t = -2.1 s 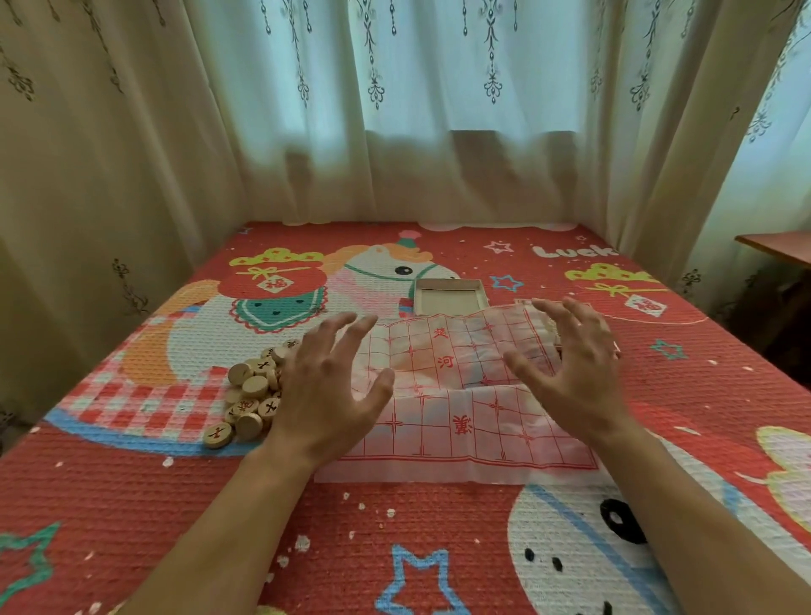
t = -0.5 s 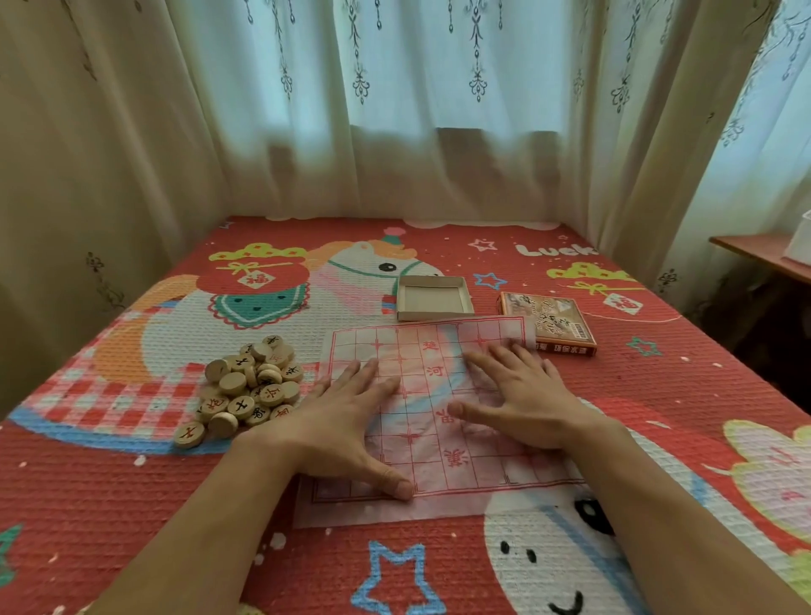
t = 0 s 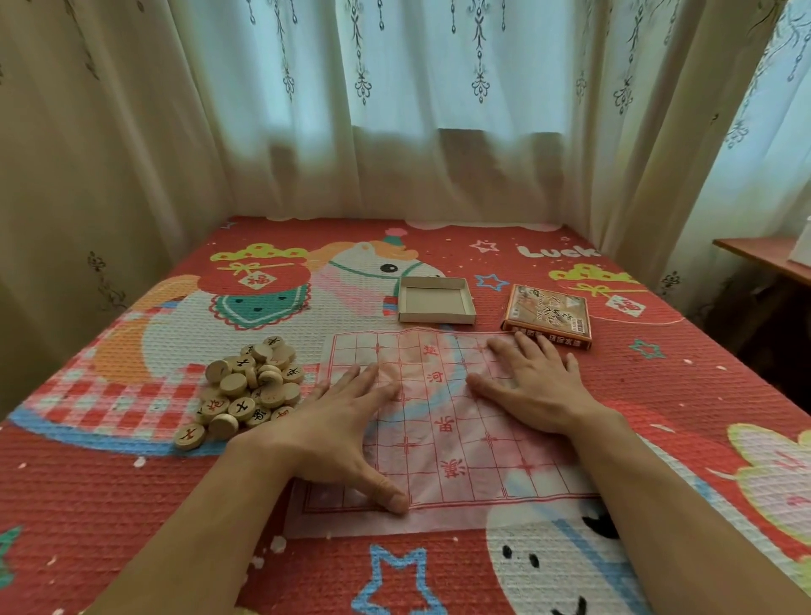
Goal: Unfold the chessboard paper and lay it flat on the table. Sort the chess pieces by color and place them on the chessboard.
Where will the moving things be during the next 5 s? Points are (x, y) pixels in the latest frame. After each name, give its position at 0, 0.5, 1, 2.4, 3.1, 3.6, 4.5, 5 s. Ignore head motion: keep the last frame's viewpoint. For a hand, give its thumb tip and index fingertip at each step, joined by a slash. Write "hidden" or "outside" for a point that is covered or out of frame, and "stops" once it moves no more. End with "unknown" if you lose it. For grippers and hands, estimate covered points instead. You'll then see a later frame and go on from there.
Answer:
pile of round wooden chess pieces: (245, 389) (245, 389) (245, 389) (235, 397) (220, 396) (214, 409) (201, 428) (206, 424)
left hand: (402, 505)/(403, 374) (429, 451)/(407, 365) (424, 472)/(406, 370) (231, 416)/(238, 388) (209, 408)/(217, 394) (209, 415)/(202, 412) (184, 428)/(183, 425) (204, 396)/(224, 385)
right hand: (471, 374)/(491, 336) (422, 436)/(428, 361) (460, 427)/(468, 354) (253, 421)/(254, 365) (229, 426)/(238, 422) (223, 410)/(232, 394) (217, 406)/(220, 400) (222, 409)/(234, 416)

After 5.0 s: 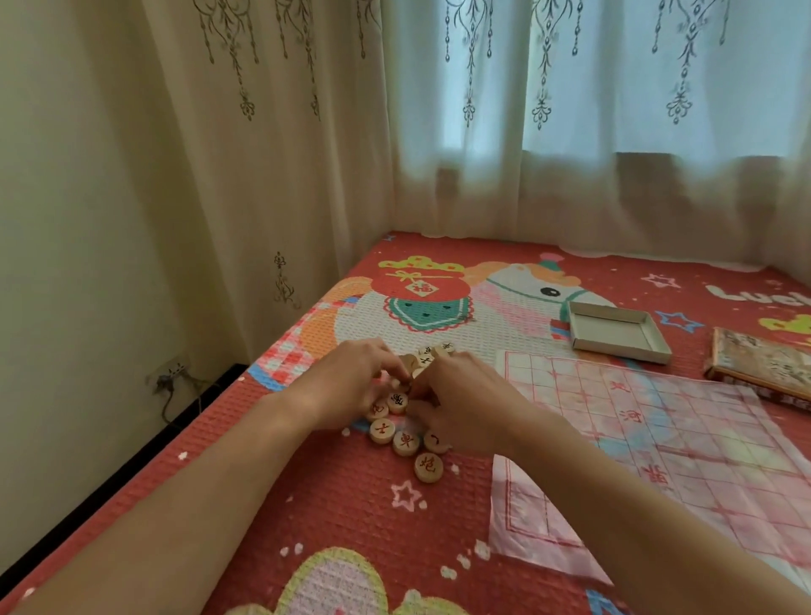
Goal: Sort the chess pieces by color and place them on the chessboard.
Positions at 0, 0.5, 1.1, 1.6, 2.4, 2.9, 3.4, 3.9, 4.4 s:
pile of round wooden chess pieces: (405, 410) (414, 415) (412, 410) (414, 415) (414, 415) (415, 414) (413, 418) (419, 418) (421, 417)
left hand: (395, 384)/(410, 377) (398, 377)/(408, 375) (388, 381)/(389, 379) (408, 382)/(401, 374) (404, 392)/(404, 387) (396, 360)/(402, 333) (390, 378)/(397, 370) (410, 366)/(418, 358) (411, 378)/(415, 379)
right hand: (415, 399)/(421, 408) (419, 383)/(418, 359) (420, 392)/(427, 386) (416, 373)/(412, 361) (418, 382)/(415, 371) (417, 350)/(403, 345) (410, 369)/(407, 371) (420, 386)/(415, 368) (428, 391)/(426, 381)

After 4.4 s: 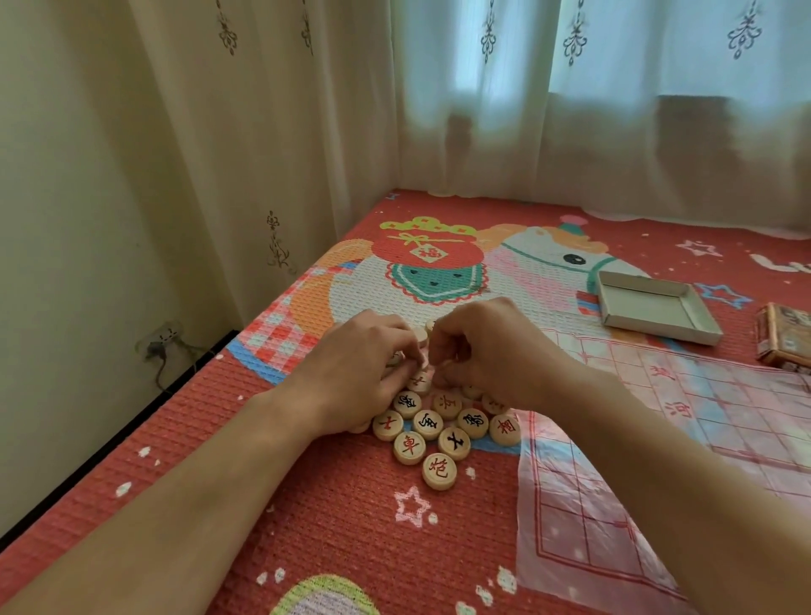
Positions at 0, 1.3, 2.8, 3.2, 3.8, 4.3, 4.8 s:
pile of round wooden chess pieces: (428, 407) (435, 403) (441, 406) (441, 406) (451, 408) (450, 410) (462, 409)
left hand: (418, 362)/(422, 362) (427, 338)/(430, 331) (427, 346)/(446, 311) (424, 350)/(441, 332) (442, 348)/(453, 327) (451, 352)/(461, 330) (467, 369)/(484, 346)
right hand: (437, 377)/(436, 365) (457, 354)/(453, 351) (450, 330)/(444, 318) (448, 331)/(445, 328) (462, 322)/(460, 320) (485, 394)/(509, 368) (509, 367)/(491, 368)

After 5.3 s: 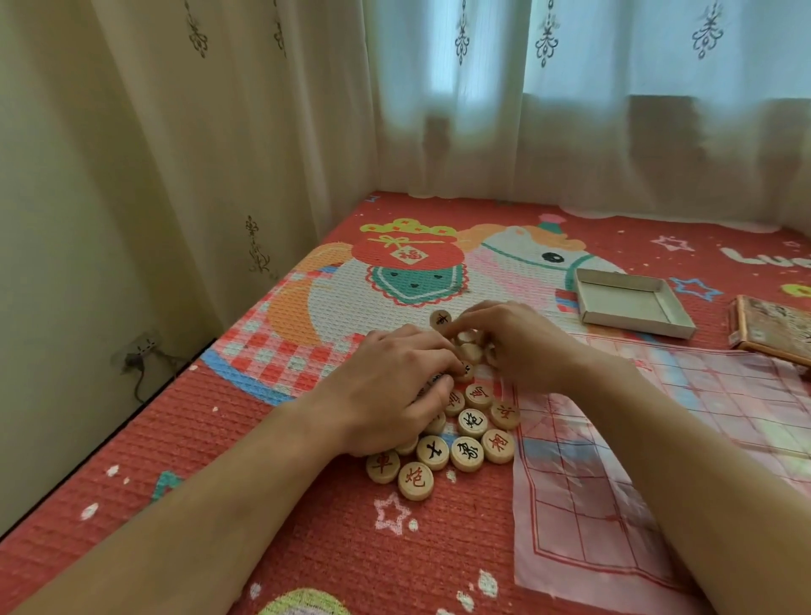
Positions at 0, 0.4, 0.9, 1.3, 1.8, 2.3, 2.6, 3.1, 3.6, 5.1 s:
translucent chessboard sheet with red grid: (675, 441) (675, 441) (675, 441) (675, 441) (675, 441) (675, 441) (675, 441) (675, 441) (654, 450) (681, 453)
pile of round wooden chess pieces: (450, 408) (451, 408) (437, 406) (425, 403) (427, 407) (425, 408) (456, 406) (454, 399) (457, 389) (419, 388)
left hand: (451, 374)/(463, 370) (450, 372)/(463, 370) (443, 344)/(452, 337) (433, 328)/(467, 317) (440, 328)/(449, 320) (415, 332)/(427, 311) (463, 404)/(456, 331) (466, 405)/(456, 336) (476, 400)/(475, 334) (612, 434)/(590, 351)
right hand: (490, 349)/(441, 333) (473, 337)/(458, 327) (486, 320)/(473, 314) (490, 322)/(477, 309) (459, 334)/(446, 325) (448, 342)/(448, 332) (478, 293)/(473, 288) (467, 442)/(461, 325) (501, 429)/(505, 316) (736, 501)/(692, 365)

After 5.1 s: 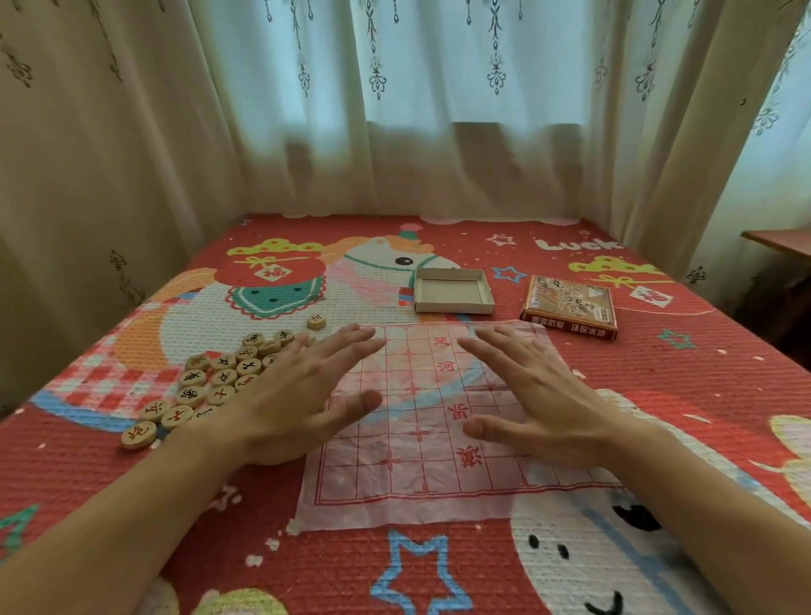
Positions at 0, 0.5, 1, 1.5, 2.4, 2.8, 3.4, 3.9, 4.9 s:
pile of round wooden chess pieces: (218, 379) (218, 379) (262, 399) (226, 385) stops
stack of round wooden chess pieces: hidden hidden hidden (281, 442) (255, 396) (276, 409) (284, 380) (292, 385) (352, 356)
left hand: (381, 389)/(386, 332) (358, 356)/(376, 324) (328, 413)/(348, 389) (299, 467)/(319, 452) (258, 414)/(284, 405) (275, 415)/(303, 417) (287, 387)/(308, 381) (280, 384)/(302, 396) (381, 371)/(385, 353)
right hand: (466, 419)/(458, 331) (435, 426)/(429, 337) (433, 411)/(424, 351) (437, 403)/(428, 351) (443, 396)/(429, 357) (452, 389)/(433, 374) (451, 395)/(433, 381) (455, 399)/(442, 392) (451, 402)/(440, 394)

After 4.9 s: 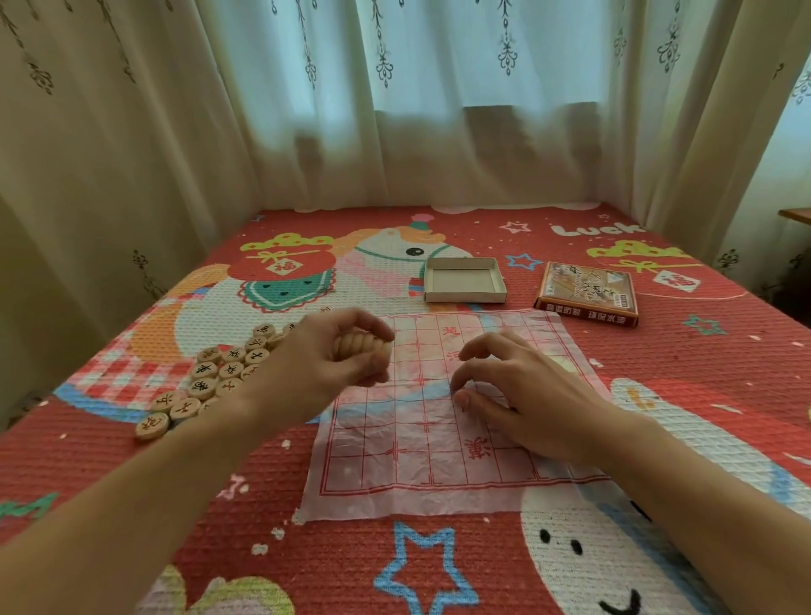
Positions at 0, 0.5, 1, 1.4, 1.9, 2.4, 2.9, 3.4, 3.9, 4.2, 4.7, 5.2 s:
stack of round wooden chess pieces: (356, 346) (381, 370) (375, 368) (383, 376) (385, 382) (387, 383) (390, 380) (398, 379) (369, 364) (339, 352) (327, 355) hidden
wooden chess piece with black character: hidden (415, 365) (435, 365) (471, 373) (536, 381) (574, 373) stops
wooden chess piece with red character: hidden hidden hidden hidden hidden hidden hidden (440, 377) (452, 370) (452, 374) (336, 448) (317, 459)
left hand: (386, 361)/(389, 343) (408, 375)/(412, 356) (399, 369)/(409, 349) (411, 374)/(416, 356) (411, 385)/(418, 367) (409, 385)/(419, 369) (412, 382)/(420, 361) (423, 381)/(430, 351) (394, 356)/(404, 340) (359, 345)/(372, 327) (350, 348)/(362, 333) (332, 320)/(355, 329)
right hand: (459, 392)/(448, 385) (406, 392)/(406, 346) (432, 384)/(432, 350) (464, 381)/(465, 358) (578, 361)/(526, 372) (604, 345)/(567, 362) (488, 370)/(472, 354) (434, 395)/(430, 357) (449, 388)/(445, 350) (453, 392)/(447, 354) (338, 457)/(331, 445) (321, 455)/(319, 442)

